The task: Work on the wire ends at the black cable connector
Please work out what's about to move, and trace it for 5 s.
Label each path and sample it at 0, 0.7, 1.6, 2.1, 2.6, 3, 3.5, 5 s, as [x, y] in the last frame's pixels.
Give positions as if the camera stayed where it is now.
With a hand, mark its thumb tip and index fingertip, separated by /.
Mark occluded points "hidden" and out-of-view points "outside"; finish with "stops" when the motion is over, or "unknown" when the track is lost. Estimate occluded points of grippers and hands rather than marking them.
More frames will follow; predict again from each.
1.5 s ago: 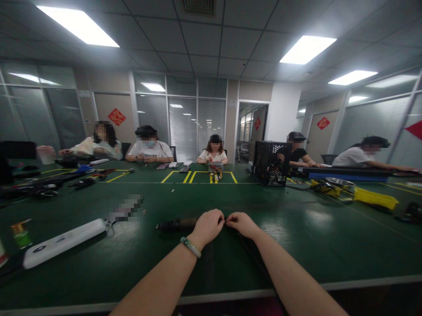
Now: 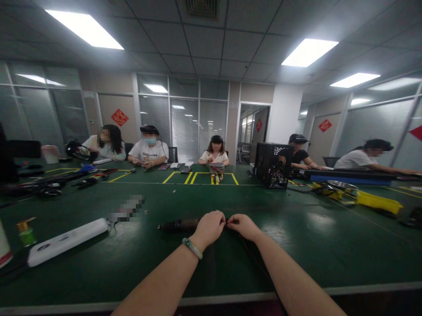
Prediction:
left hand: [224, 223]/[224, 223] [224, 223]/[224, 224] outside unknown

